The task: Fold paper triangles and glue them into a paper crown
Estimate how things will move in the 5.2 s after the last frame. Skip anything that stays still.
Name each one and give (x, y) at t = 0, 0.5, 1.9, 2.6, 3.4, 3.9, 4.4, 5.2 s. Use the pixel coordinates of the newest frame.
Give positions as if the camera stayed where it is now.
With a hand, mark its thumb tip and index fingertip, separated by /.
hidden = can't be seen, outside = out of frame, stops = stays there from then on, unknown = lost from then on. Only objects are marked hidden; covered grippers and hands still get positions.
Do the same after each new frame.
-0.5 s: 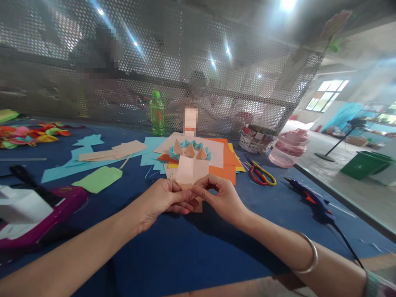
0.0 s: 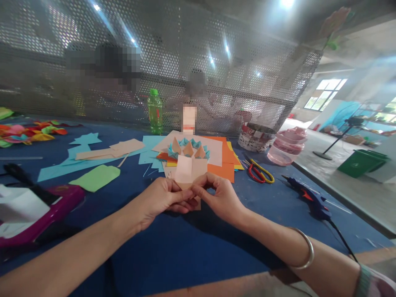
peach folding paper square: (191, 172) (191, 172) (194, 173) (204, 173) (204, 173) (202, 174) (204, 172) (200, 171)
left hand: (201, 192)/(198, 200) (199, 195)/(198, 201) (199, 201)/(196, 203) (200, 198)/(190, 203) (197, 183)/(189, 194) (190, 177)/(189, 197) (204, 190)/(195, 203) (194, 189)/(186, 199)
right hand: (193, 186)/(194, 192) (193, 187)/(194, 192) (190, 188)/(192, 190) (196, 182)/(195, 181) (197, 182)/(193, 179) (194, 186)/(190, 181) (196, 182)/(195, 186) (202, 175)/(199, 174)

